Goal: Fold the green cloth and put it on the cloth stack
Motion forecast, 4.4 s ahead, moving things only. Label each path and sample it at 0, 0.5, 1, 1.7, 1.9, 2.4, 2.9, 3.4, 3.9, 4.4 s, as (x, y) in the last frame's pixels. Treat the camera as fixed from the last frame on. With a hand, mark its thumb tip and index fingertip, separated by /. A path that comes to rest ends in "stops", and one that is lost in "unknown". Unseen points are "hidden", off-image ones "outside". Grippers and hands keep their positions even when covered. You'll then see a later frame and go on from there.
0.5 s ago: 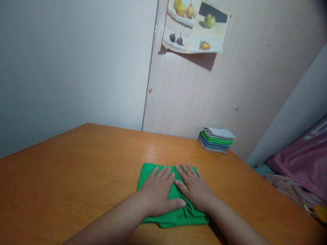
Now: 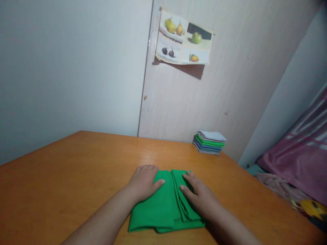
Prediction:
green cloth: (167, 201) (167, 204) (174, 204) stops
left hand: (164, 181)/(160, 171) (160, 180)/(150, 176) (159, 180)/(152, 179) (162, 187)/(160, 180) (160, 189)/(160, 181) (157, 190)/(157, 179) (163, 190)/(165, 187) (160, 190)/(166, 191) (158, 190)/(163, 177) (159, 192)/(162, 178)
right hand: (181, 187)/(183, 175) (193, 206)/(194, 185) (193, 177)/(194, 168) (177, 229)/(172, 208) (179, 228)/(173, 208) (172, 244)/(167, 221) (168, 229)/(168, 198) (189, 178)/(186, 172) (190, 182)/(189, 172) (190, 176)/(191, 176)

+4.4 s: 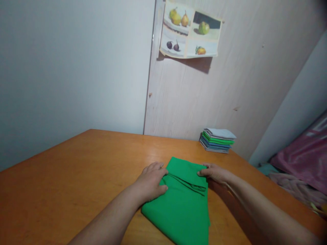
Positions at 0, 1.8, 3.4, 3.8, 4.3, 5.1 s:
left hand: (165, 189)/(168, 175) (160, 187)/(161, 185) (160, 170)/(162, 173) (176, 168)/(177, 167) (181, 190)/(177, 174) (185, 199)/(180, 173)
right hand: (198, 175)/(199, 174) (202, 225)/(199, 214) (176, 216)/(166, 192) (202, 179)/(196, 174) (210, 172)/(205, 178) (207, 198)/(206, 182)

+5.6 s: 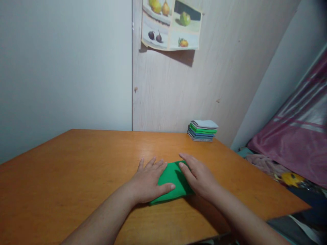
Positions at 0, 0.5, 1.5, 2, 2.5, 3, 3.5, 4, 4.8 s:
left hand: (174, 187)/(168, 165) (176, 191)/(168, 166) (148, 169)/(155, 166) (151, 174)/(154, 172) (150, 176)/(155, 173) (170, 173)/(172, 167) (161, 187)/(166, 180) (152, 189)/(164, 172) unknown
right hand: (181, 166)/(178, 156) (171, 175)/(170, 164) (178, 184)/(169, 167) (179, 185)/(170, 168) (189, 184)/(172, 173) (186, 186)/(170, 173) (187, 186)/(179, 170) (192, 187)/(180, 175) (171, 155)/(168, 154)

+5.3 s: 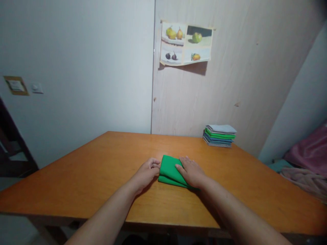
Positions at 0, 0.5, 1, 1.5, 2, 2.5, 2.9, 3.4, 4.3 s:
left hand: (162, 171)/(162, 165) (162, 178)/(165, 170) (163, 174)/(165, 170) (162, 173)/(164, 171) (158, 162)/(160, 161) (164, 163)/(169, 162) (165, 162)/(169, 162) (166, 162)/(169, 161) (177, 158)/(179, 154)
right hand: (176, 166)/(179, 159) (167, 160)/(170, 153) (165, 169)/(167, 157) unknown

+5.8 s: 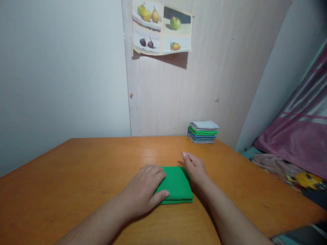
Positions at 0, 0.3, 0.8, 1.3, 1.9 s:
green cloth: (169, 185) (167, 185) (166, 182) (167, 178) (176, 166)
left hand: (169, 194)/(167, 180) (164, 206)/(165, 197) (157, 190)/(162, 189) (160, 190)/(165, 188) (169, 194)/(177, 182)
right hand: (183, 155)/(179, 156) (199, 153)/(195, 157) (190, 195)/(186, 202) (168, 180)/(161, 181) (178, 174)/(179, 174)

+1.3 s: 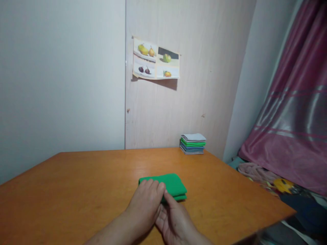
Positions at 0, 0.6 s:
green cloth: (163, 188) (170, 176)
left hand: (157, 200)/(161, 198) (165, 202)/(172, 190)
right hand: (163, 189)/(157, 191) (173, 184)/(173, 183)

